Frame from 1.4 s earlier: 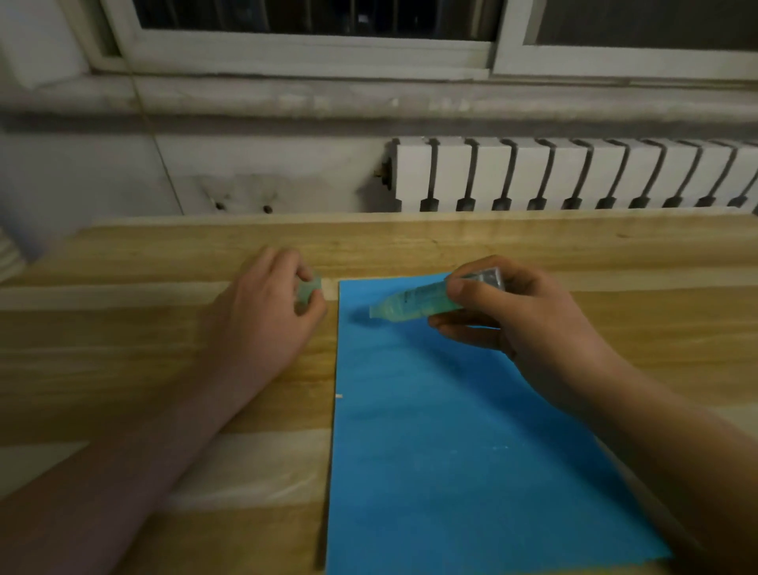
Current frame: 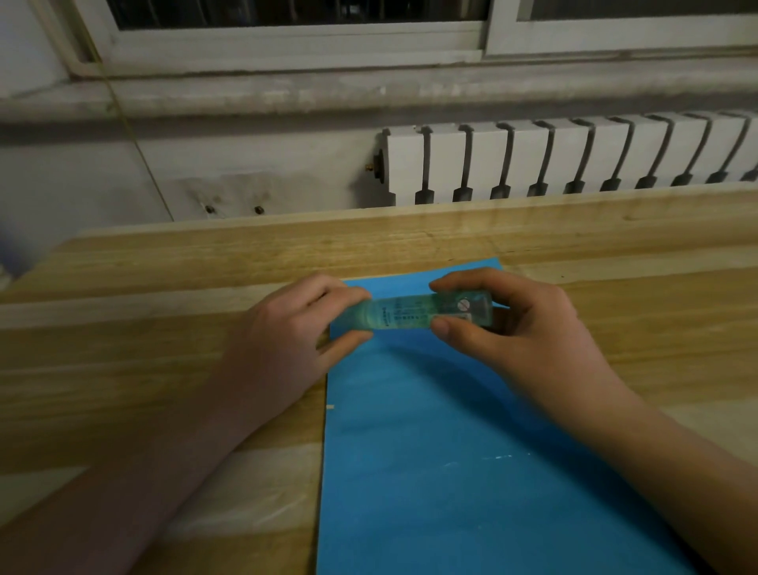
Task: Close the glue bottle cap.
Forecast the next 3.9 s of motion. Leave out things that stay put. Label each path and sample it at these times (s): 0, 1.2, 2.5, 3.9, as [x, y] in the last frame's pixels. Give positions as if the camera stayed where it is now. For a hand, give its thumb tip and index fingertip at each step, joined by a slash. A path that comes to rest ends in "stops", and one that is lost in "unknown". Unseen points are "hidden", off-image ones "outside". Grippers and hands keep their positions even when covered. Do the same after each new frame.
translucent green glue bottle: [424, 312] [437, 313] [441, 314] [307, 276]
translucent green bottle cap: [351, 318] [361, 308] [365, 312] [286, 216]
left hand: [365, 330]/[363, 294] [386, 328]/[390, 298] [392, 338]/[399, 297] [302, 222]/[293, 176]
right hand: [431, 324]/[432, 294] [453, 323]/[451, 311] [450, 300]/[458, 322] [431, 337]/[424, 352]

